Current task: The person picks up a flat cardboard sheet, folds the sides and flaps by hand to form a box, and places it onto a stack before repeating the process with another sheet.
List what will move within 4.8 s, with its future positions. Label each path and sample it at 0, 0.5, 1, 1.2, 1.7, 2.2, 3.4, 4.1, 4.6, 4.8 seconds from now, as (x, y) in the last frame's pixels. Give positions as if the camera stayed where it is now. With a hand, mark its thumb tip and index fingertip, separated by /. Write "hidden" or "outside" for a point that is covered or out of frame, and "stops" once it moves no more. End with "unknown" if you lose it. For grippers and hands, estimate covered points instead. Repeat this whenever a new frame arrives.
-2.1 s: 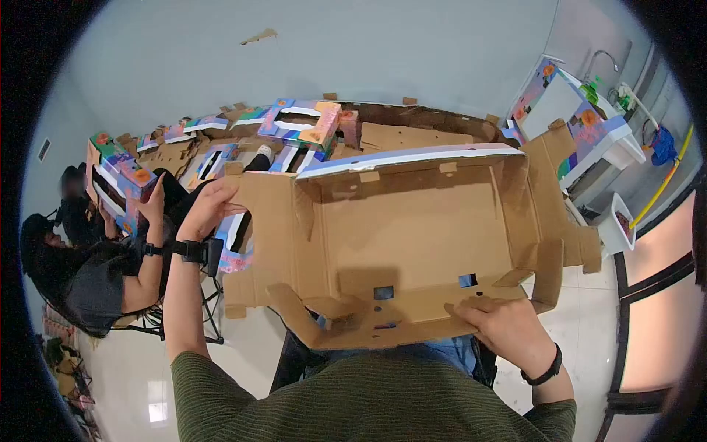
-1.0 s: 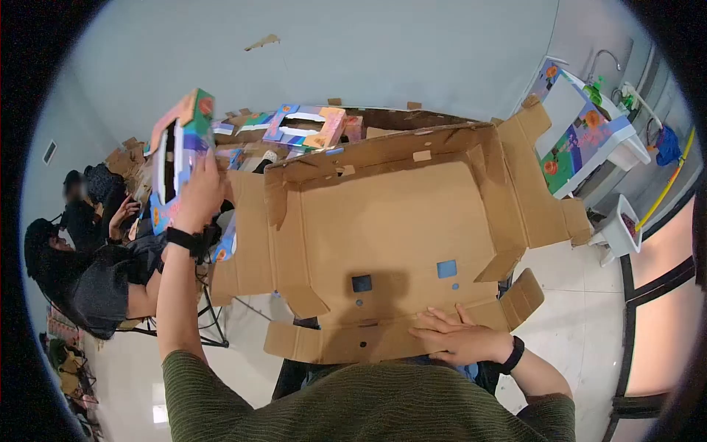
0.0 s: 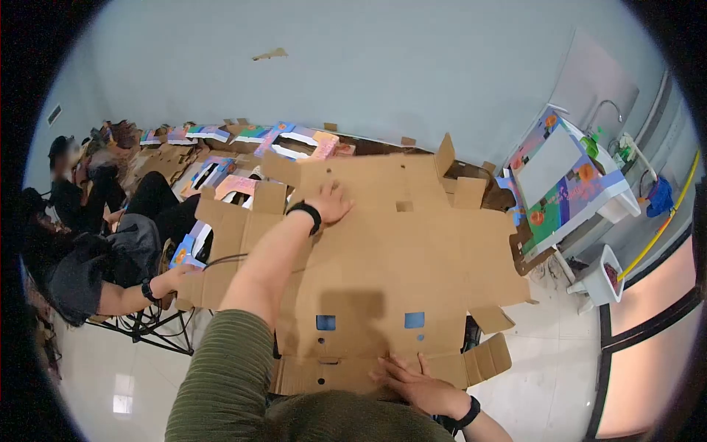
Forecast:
colorful printed cardboard fruit box with brown inside: (370, 265) (373, 271) (364, 267) (368, 267) (361, 273) (421, 272) (435, 161) (412, 203) stops
left hand: (351, 207)/(342, 185) (309, 303)/(319, 267) (274, 361)/(280, 326) (268, 339)/(272, 307) (207, 250)/(213, 238) (182, 218)/(195, 213) (326, 182)/(326, 186) (328, 217)/(326, 222) (330, 254)/(335, 240) (331, 261)/(337, 247)
right hand: (404, 399)/(373, 376) (425, 387)/(420, 356) (465, 357)/(467, 334) (469, 353)/(475, 341) (462, 341)/(454, 338) (560, 307)/(549, 295) (502, 203)/(495, 205) (443, 269)/(452, 263) (453, 282)/(449, 264) (452, 284)/(449, 264)

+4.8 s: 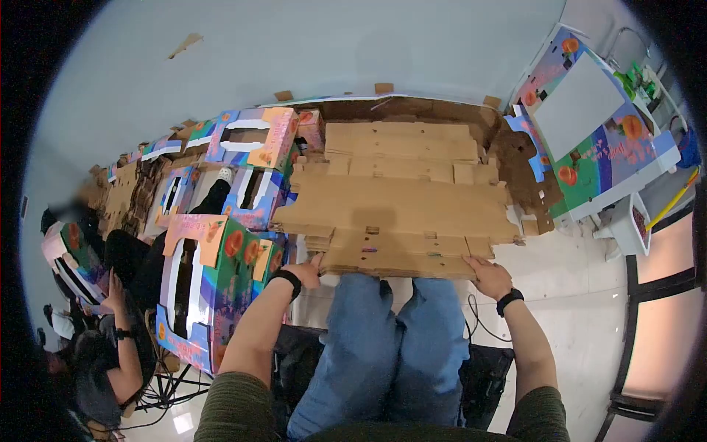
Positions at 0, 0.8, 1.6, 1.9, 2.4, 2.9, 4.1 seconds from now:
colorful printed cardboard fruit box with brown inside: (400, 202) (265, 403) stops
colorful printed cardboard fruit box with brown inside: (201, 287) (204, 288) (196, 282) (191, 267) (361, 325) (371, 335) (372, 366)
left hand: (318, 282)/(322, 256) (178, 352)/(185, 347) (177, 342)/(192, 339) (171, 358)/(181, 339) (230, 394)/(247, 374) outside/(259, 438) unknown
right hand: (472, 282)/(466, 256) (515, 322)/(524, 283) (487, 376)/(502, 338) (495, 403)/(512, 371) outside outside outside

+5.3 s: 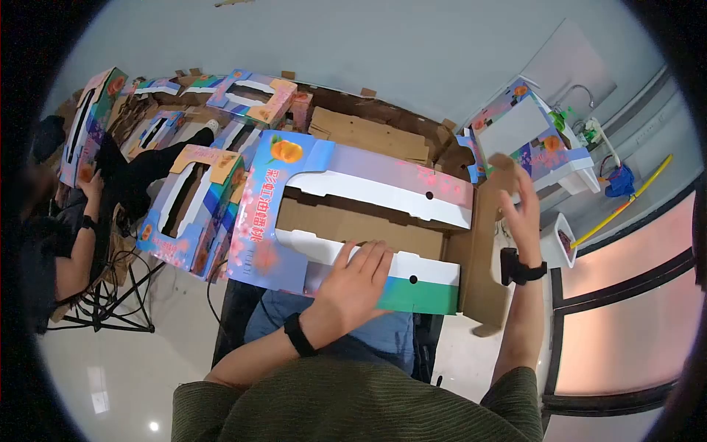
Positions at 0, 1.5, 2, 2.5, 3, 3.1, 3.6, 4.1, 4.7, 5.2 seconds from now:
colorful printed cardboard fruit box with brown inside: (359, 227) (358, 217) (383, 223) (413, 220) (378, 228) (375, 235) (369, 232) (366, 229) (370, 229) (365, 233)
left hand: (388, 306)/(388, 251) (403, 299)/(416, 258) (286, 248)/(287, 202) (341, 294)/(338, 240) (380, 326)/(412, 283) (384, 324)/(408, 275) (389, 308)/(397, 252) (384, 313)/(396, 255) (393, 276)/(404, 217) (411, 206)/(404, 166)
right hand: (499, 192)/(508, 167) (392, 281)/(372, 274) (445, 244)/(419, 246) (465, 218)/(448, 219) (435, 193)/(421, 166) (421, 195)/(406, 168) (402, 321)/(411, 303) (455, 337)/(471, 328) (440, 217)/(451, 175) (439, 215)/(451, 182)

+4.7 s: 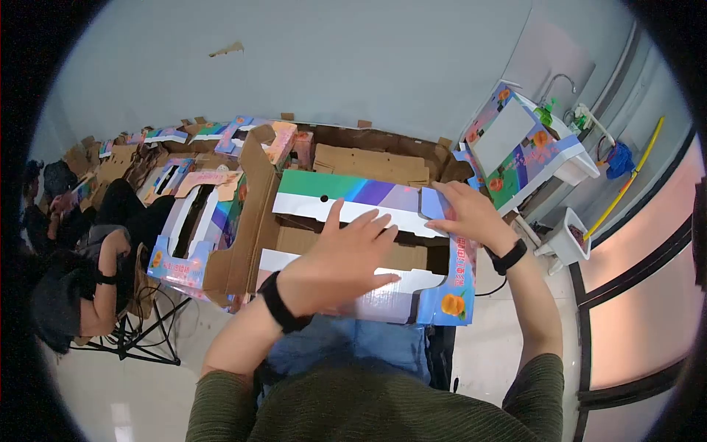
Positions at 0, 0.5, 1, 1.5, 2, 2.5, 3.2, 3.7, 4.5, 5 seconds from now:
colorful printed cardboard fruit box with brown inside: (370, 245) (366, 250) (371, 250) (369, 250) (378, 250) (385, 249) (357, 229) (353, 231) stops
left hand: (388, 280)/(391, 227) (404, 220)/(394, 186) (399, 217)/(389, 186) (400, 220)/(388, 185) (370, 188)/(370, 176) (369, 160)/(356, 146) (288, 317)/(304, 291) (305, 356)/(319, 332) (300, 355)/(314, 323) (247, 307)/(252, 282)
right hand: (431, 226)/(435, 186) (430, 224)/(437, 192) (509, 198)/(509, 196) (522, 217)/(507, 223) (536, 265)/(548, 230) (448, 334)/(467, 284) (470, 300)/(476, 297) (445, 339)/(443, 327) (431, 325)/(447, 291) (431, 327)/(447, 293)

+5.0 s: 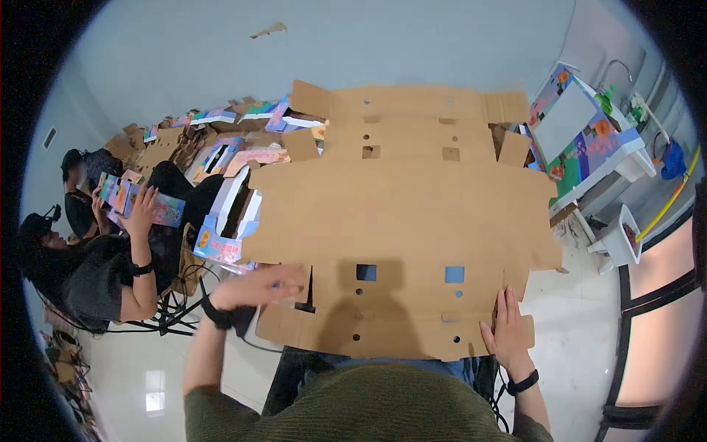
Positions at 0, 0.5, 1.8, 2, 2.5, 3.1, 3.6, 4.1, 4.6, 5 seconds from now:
colorful printed cardboard fruit box with brown inside: (409, 215) (415, 207) (431, 216) (438, 158) (454, 118) (429, 167) (434, 169) (428, 171) (421, 169) (421, 169)
left hand: (295, 295)/(301, 267) (336, 164)/(322, 137) (268, 243)/(293, 215) (307, 111)/(327, 93) (358, 103)/(380, 86) (362, 199)/(364, 196) (358, 206)/(366, 194) (373, 211)/(378, 196) (380, 179)/(378, 168) (255, 169)/(245, 162)
right hand: (482, 326)/(502, 291) (472, 334)/(496, 299) (561, 273)/(542, 244) (576, 181)/(557, 156) (543, 154)/(531, 132) (479, 227)/(471, 214) (479, 230)/(474, 215) (478, 234)/(473, 217) (483, 219)/(486, 193) (509, 226)/(510, 191)

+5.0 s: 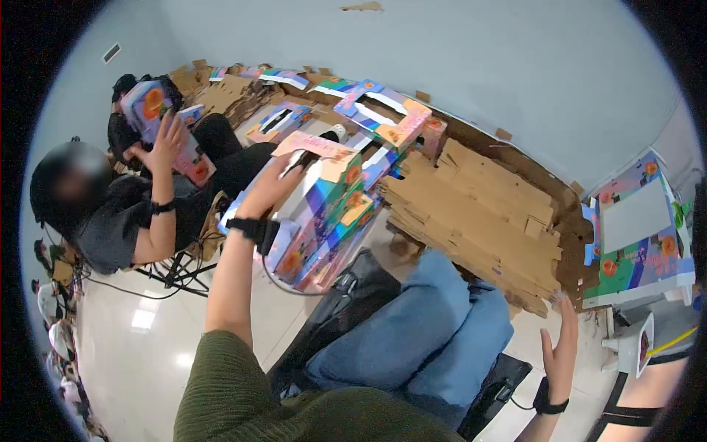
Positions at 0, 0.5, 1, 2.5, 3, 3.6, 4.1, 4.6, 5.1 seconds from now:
colorful printed cardboard fruit box with brown inside: (298, 204) (293, 202) (292, 196) (445, 344) (443, 341) (450, 343) (445, 342) stops
left hand: (303, 170)/(295, 155) (247, 243)/(262, 250) (260, 231)/(274, 235) (393, 438)/(420, 412) (502, 351)/(525, 320) (502, 344)/(521, 311) (490, 353)/(517, 317) (362, 411)/(393, 397) (357, 417)/(369, 411)
right hand: (546, 334)/(565, 300) (532, 349)/(553, 319) (523, 361)/(545, 331) (518, 378)/(551, 343) (519, 374)/(547, 347) (597, 381)/(615, 352) outside (398, 429)/(405, 405) (401, 422)/(405, 398)

